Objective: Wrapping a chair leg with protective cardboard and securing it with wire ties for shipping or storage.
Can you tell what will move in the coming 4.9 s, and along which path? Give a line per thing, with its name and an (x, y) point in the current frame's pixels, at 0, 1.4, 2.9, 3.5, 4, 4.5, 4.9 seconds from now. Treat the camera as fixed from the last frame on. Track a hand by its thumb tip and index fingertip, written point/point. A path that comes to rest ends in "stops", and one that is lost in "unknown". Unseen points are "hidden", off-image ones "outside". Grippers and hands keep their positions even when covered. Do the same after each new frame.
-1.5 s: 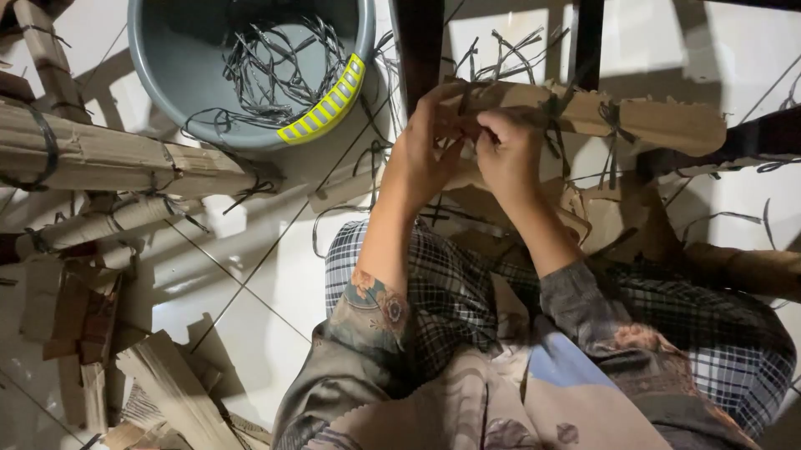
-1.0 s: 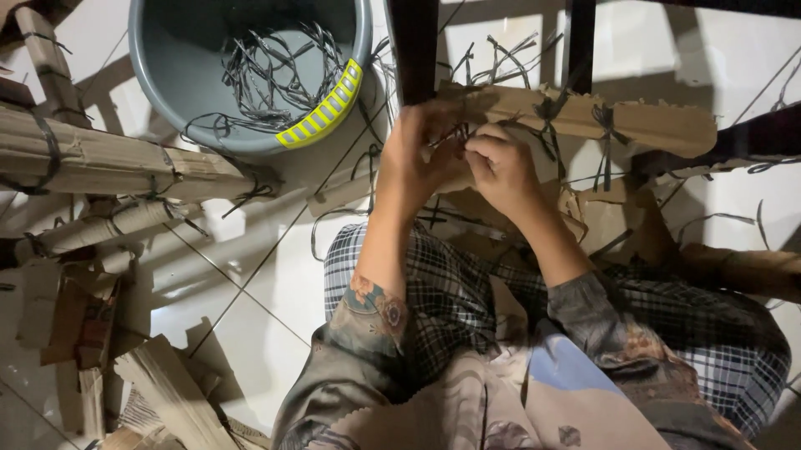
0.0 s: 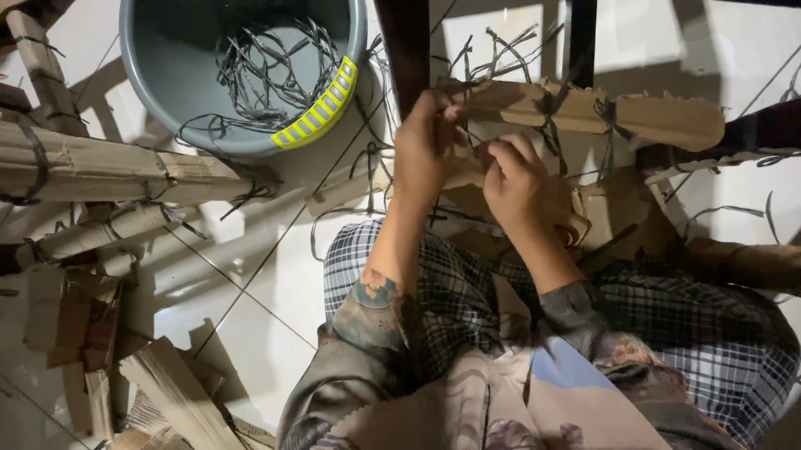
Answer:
black tie: (466, 127) (468, 108) (463, 98) (464, 96) (465, 98) (467, 106) (469, 104)
left hand: (462, 110)/(458, 114) (471, 124)/(464, 113) (466, 109)/(469, 102) (461, 118)/(458, 103) (464, 115)/(456, 93) (435, 110)/(435, 117) (439, 227)/(434, 222)
right hand: (500, 148)/(488, 150) (448, 169)/(442, 165) (464, 117)/(467, 114) (482, 117)/(474, 117) (472, 115)/(471, 104) (512, 136)/(497, 137) (440, 220)/(449, 216)

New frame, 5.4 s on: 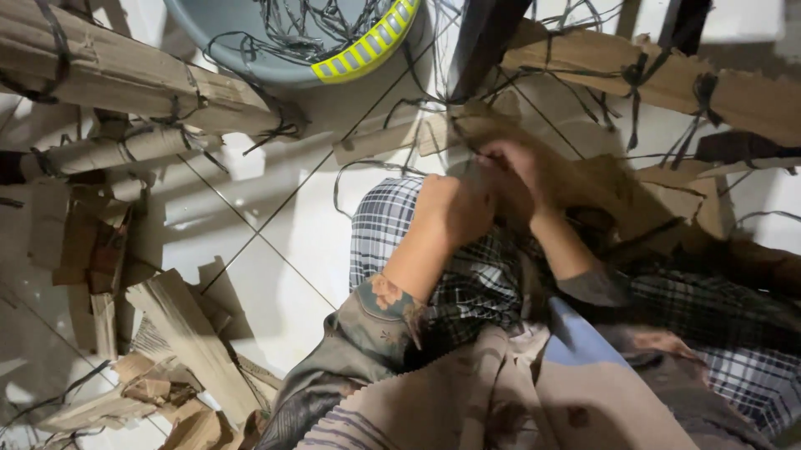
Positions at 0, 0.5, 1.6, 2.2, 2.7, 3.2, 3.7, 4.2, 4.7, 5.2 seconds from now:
long cardboard strip: (663, 77) (663, 77) (663, 77) (663, 77) (666, 85) (662, 87) (633, 85) (644, 90) (693, 94) (685, 94)
black tie: (476, 160) (526, 184) (785, 162) (772, 128) (768, 98) (766, 119) (709, 148) (681, 149) (715, 147) (739, 170)
left hand: (502, 192)/(484, 194) (542, 152)/(529, 150) (690, 216)/(696, 210) (657, 195)/(668, 176) (683, 185)/(714, 161) (781, 128)/(791, 110) (759, 100)/(733, 105) (778, 108)/(727, 116) (768, 153)/outside (771, 152)/(789, 148)
right hand: (476, 158)/(479, 149) (520, 231)/(522, 220) (778, 167)/(794, 156) outside (746, 98)/(752, 104) (722, 139)/(735, 127) (705, 171)/(707, 175) (656, 142)/(634, 154) (659, 156)/(661, 160) (686, 177)/(704, 187)

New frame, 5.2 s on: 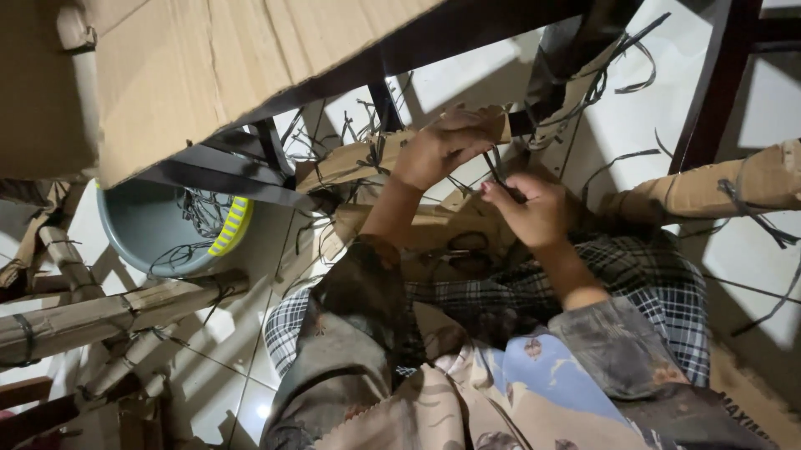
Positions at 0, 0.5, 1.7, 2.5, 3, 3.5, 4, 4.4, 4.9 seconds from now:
black tie: (494, 165) (497, 163) (472, 129) (484, 132) (472, 127) (474, 132) (482, 130) stops
left hand: (487, 149)/(495, 140) (489, 141)/(490, 135) (477, 132)/(480, 135) (488, 136)/(482, 139) (475, 130)/(476, 131) (471, 125)/(472, 122) (470, 109)/(464, 118) (470, 109)/(472, 113) (467, 96)/(468, 117)
right hand: (476, 185)/(499, 183) (485, 201)/(498, 206) (492, 172)/(527, 143) (478, 138)/(490, 118) (475, 137)/(493, 143) (480, 154)/(501, 156) (507, 175)/(517, 185) (515, 151)/(510, 161) (504, 144)/(511, 148)

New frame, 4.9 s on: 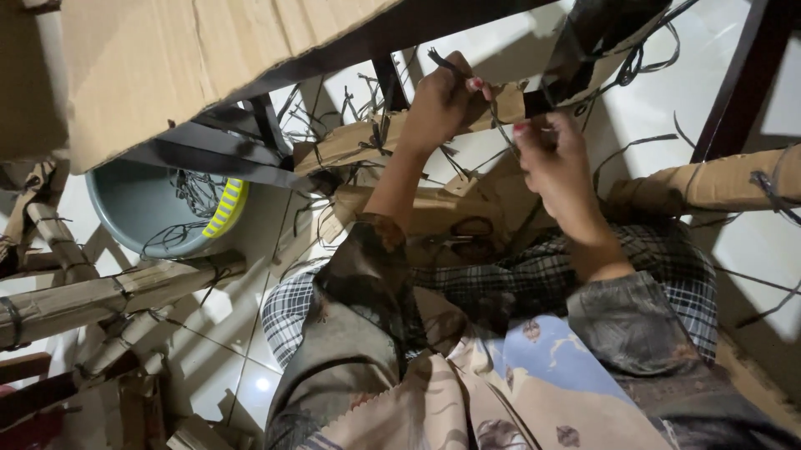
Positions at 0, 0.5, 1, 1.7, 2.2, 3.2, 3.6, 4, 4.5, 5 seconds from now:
dark wooden chair: (379, 45) (379, 45) (379, 45) (379, 45) (379, 45) (379, 45) (379, 45) (379, 45) (379, 45) (364, 69)
left hand: (480, 76)/(480, 100) (482, 76)/(476, 80) (503, 129)/(501, 112) (493, 107)/(494, 95) (485, 122)/(474, 82) (485, 116)/(482, 116) (473, 97)/(472, 103) (469, 121)/(467, 96) (363, 306)/(355, 291) (270, 183)/(252, 165)
right hand: (518, 129)/(525, 134) (507, 145)/(530, 169) (517, 144)/(509, 157) (490, 111)/(498, 109) (500, 112)/(493, 108) (501, 126)/(500, 119) (517, 140)/(514, 145) (506, 170)/(504, 171) (477, 211)/(481, 187) (428, 125)/(480, 100)

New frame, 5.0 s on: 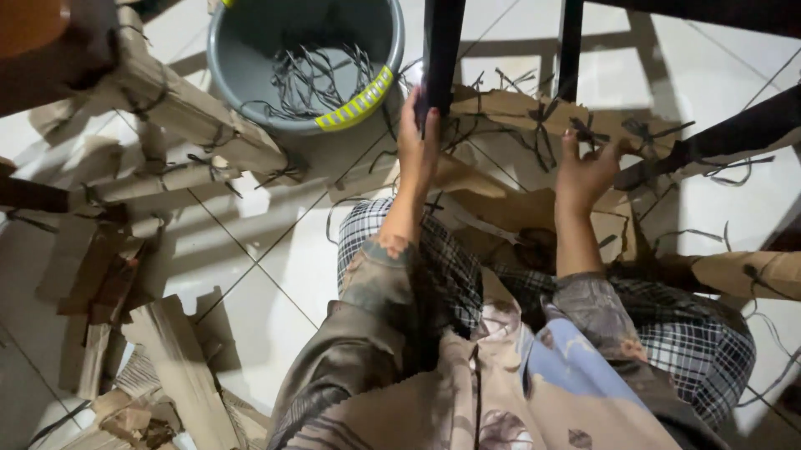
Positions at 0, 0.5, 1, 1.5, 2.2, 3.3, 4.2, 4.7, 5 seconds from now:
dark wooden chair: (569, 56) (578, 62) (547, 47) (555, 52) (552, 73) stops
long cardboard strip: (561, 119) (583, 88) (643, 49) stops
folded cardboard piece: (469, 181) (469, 181) (469, 181) (504, 199) (520, 133) (526, 110) (524, 115) stops
black tie: hidden hidden hidden hidden hidden hidden (549, 206) (556, 215) (588, 180)
left hand: (434, 105)/(414, 84) (459, 90)/(440, 64) (498, 106)/(491, 92) (503, 134)/(498, 98) (507, 135)/(506, 135) (509, 124)/(497, 117) (499, 133)/(492, 124) stops
right hand: (567, 133)/(621, 134) (592, 113)/(639, 94) (580, 129)/(645, 104) (526, 219)/(531, 208) (526, 151)/(540, 167) (502, 209)/(502, 206) (544, 211)/(542, 202) (554, 210)/(537, 217) (597, 183)/(569, 193)

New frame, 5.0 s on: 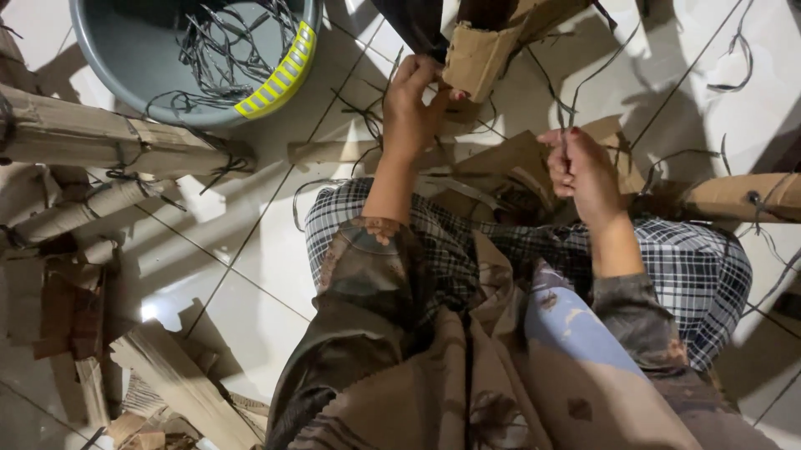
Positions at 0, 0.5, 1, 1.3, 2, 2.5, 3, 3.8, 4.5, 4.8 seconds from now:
folded cardboard piece: (479, 60) (479, 58) (477, 51) (478, 49) (473, 60) (473, 62) (472, 57) (466, 48) (467, 38) (467, 38)
black tie: (561, 125) (552, 80) (545, 25) (550, 24) (515, 48) (516, 65) (468, 67) (454, 69) (466, 81) (467, 71)
left hand: (456, 86)/(442, 77) (461, 85)/(440, 65) (455, 77)/(435, 60) (456, 79)/(429, 57) (409, 50)/(407, 33) (415, 47)/(429, 80) (399, 63)/(415, 89) (435, 94)/(432, 105) (476, 86)/(481, 70) (473, 82)/(479, 74)
right hand: (570, 129)/(541, 142) (574, 96)/(571, 92) (575, 13)/(561, 16) (581, 11)/(565, 19) (523, 13)/(524, 11) (523, 87)/(536, 44) (483, 83)/(546, 54) (473, 74)/(500, 61) (467, 102)/(465, 102) (483, 88)/(470, 78)

